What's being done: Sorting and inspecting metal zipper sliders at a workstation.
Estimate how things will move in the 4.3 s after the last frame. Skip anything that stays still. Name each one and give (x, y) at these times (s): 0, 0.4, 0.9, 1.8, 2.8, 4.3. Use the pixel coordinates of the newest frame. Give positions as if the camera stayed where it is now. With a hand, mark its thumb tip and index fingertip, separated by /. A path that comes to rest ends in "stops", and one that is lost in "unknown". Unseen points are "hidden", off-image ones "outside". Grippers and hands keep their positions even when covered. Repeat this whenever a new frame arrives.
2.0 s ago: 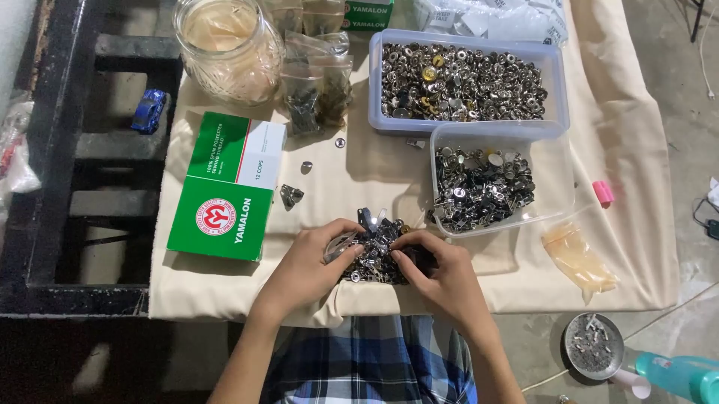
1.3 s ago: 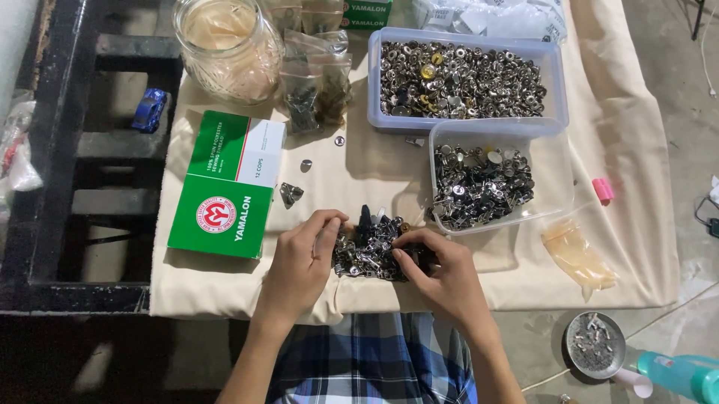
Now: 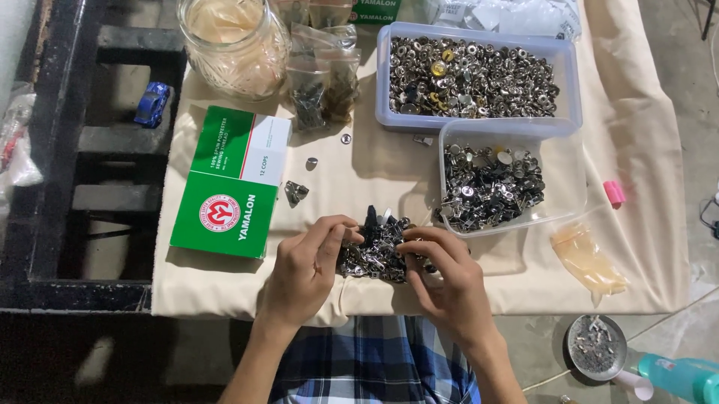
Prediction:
pile of metal zipper sliders and snaps: (380, 249) (366, 250) (366, 253) (366, 255) (367, 254) (379, 252)
small clear plastic bag of sliders: (349, 237) (356, 209) (364, 175) (374, 180) (378, 180) (344, 233)
left hand: (342, 232)/(356, 228) (341, 205)/(354, 222) (386, 184)/(381, 168) (394, 176)/(391, 182) (401, 182)/(395, 171) (355, 236)/(346, 238)
right hand: (410, 263)/(401, 249) (381, 248)/(368, 211) (396, 248)/(382, 239) (399, 245)/(382, 215) (385, 252)/(376, 231) (385, 257)/(404, 229)

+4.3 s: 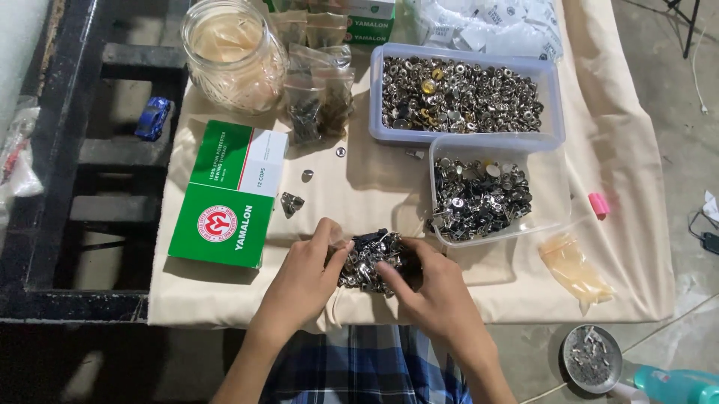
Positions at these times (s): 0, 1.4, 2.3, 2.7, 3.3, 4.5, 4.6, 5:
pile of metal zipper sliders and snaps: (373, 261) (375, 249) (381, 247) (379, 246) (377, 247) stops
left hand: (350, 245)/(340, 247) (378, 274)/(366, 233) (363, 261)/(367, 240) (356, 257)/(362, 246) (359, 259)/(365, 245) (346, 237)/(348, 228) (346, 236)/(348, 228) (353, 235)/(345, 219)
right hand: (378, 266)/(398, 239) (382, 275)/(391, 239) (390, 268)/(386, 237) (389, 266)/(384, 246) (379, 271)/(381, 257) (373, 287)/(370, 273) (372, 290)/(368, 271) (383, 269)/(379, 263)

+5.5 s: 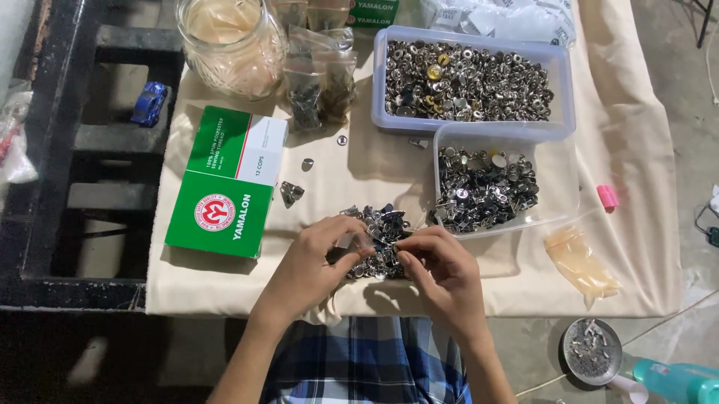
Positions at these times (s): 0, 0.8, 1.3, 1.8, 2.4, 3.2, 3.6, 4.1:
pile of metal zipper sliders and snaps: (377, 239) (377, 239) (377, 239) (377, 239) (377, 239) (361, 244) (361, 247) (358, 257)
small clear plastic bag of sliders: (349, 247) (342, 255) (346, 262) (343, 260) (342, 260) (328, 230) (328, 230) (336, 235)
small metal zipper slider: (388, 246) (378, 250) (359, 265) (351, 261) hidden hidden hidden hidden
left hand: (372, 255)/(367, 245) (368, 259)/(364, 262) (367, 269)/(353, 269) (371, 266)/(349, 266) (358, 270)/(354, 264) (340, 225)/(340, 204) (344, 226)/(342, 227) (351, 232)/(347, 238)
right hand: (400, 256)/(397, 245) (388, 253)/(386, 244) (366, 268)/(366, 259) (381, 280)/(364, 265) (373, 268)/(354, 265) (393, 252)/(383, 220) (395, 259)/(381, 237) (380, 261)/(369, 232)

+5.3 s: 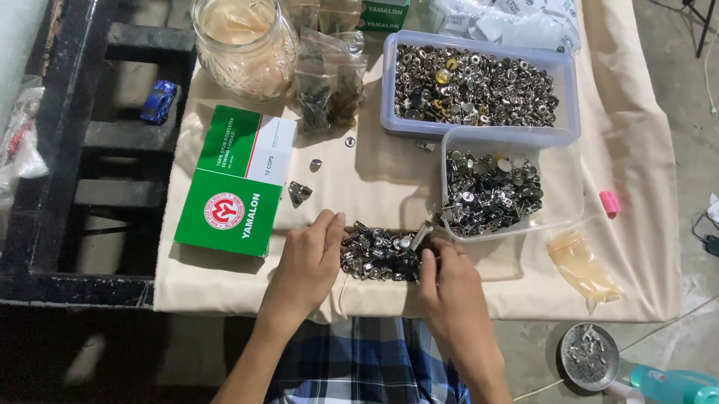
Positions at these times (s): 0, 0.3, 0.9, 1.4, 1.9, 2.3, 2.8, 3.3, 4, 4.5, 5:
left hand: (342, 220)/(341, 240) (351, 220)/(347, 247) (374, 262)/(362, 222) (375, 271)/(365, 217) (372, 263)/(367, 220) (363, 255)/(368, 222) (364, 260)/(367, 220) (366, 251)/(365, 225) (369, 252)/(366, 230) (370, 251)/(372, 230) (377, 251)/(368, 245)
right hand: (426, 254)/(430, 241) (379, 258)/(403, 231) (380, 267)/(390, 243) (380, 270)/(388, 240) (376, 274)/(394, 235) (383, 265)/(400, 235) (404, 265)/(409, 239) (404, 253)/(398, 237) (398, 252)/(393, 228) (389, 258)/(387, 230) (389, 259)/(391, 252)

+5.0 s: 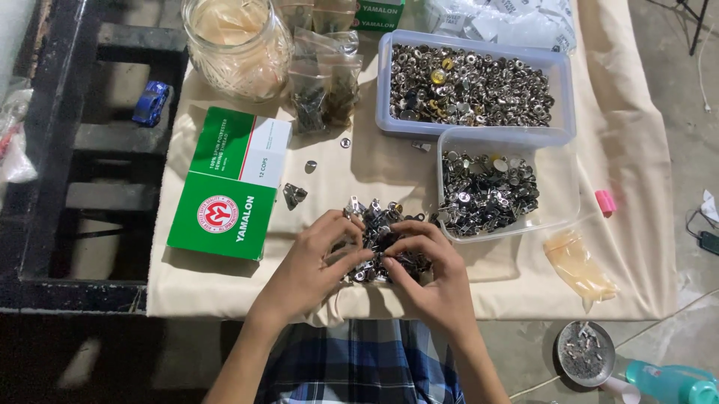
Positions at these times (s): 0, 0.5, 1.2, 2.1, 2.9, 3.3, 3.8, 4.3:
pile of metal zipper sliders and snaps: (379, 244) (380, 236) (377, 239) (371, 247) (364, 262) (379, 257) stops
small clear plastic bag of sliders: (342, 249) (357, 261) (341, 246) hidden hidden hidden hidden hidden
left hand: (374, 253)/(365, 248) (368, 277)/(365, 254) (367, 246)/(364, 240) (351, 239)/(353, 240) (355, 244)/(355, 238) (371, 250)/(360, 255) (374, 258)/(368, 259) (344, 230)/(333, 245)
right hand: (386, 261)/(387, 254) (387, 268)/(389, 258) (397, 252)/(388, 236) (376, 256)/(375, 237) (379, 277)/(362, 246) (402, 243)/(394, 213) (380, 257)/(378, 241) (403, 265)/(413, 229)

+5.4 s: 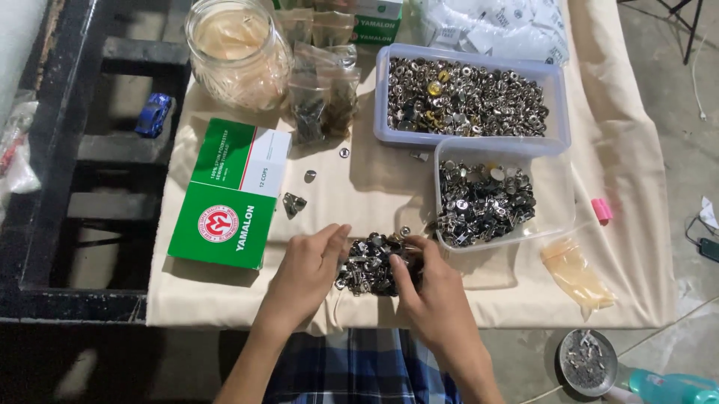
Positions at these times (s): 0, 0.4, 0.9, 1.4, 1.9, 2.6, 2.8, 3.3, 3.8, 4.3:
left hand: (345, 228)/(348, 256) (371, 247)/(341, 258) (356, 258)/(339, 255) (366, 277)/(337, 253) (368, 287)/(342, 251) (366, 288)/(345, 251) (360, 275)/(348, 247) (354, 262)/(351, 246) (348, 258)/(348, 244) (355, 253)/(361, 228)
right hand: (393, 259)/(403, 241) (362, 288)/(383, 226) (385, 272)/(383, 241) (400, 266)/(392, 240) (390, 272)/(391, 237) (397, 276)/(393, 238) (389, 285)/(389, 240) (391, 273)/(396, 237) (386, 277)/(389, 240) (390, 273)/(388, 242)

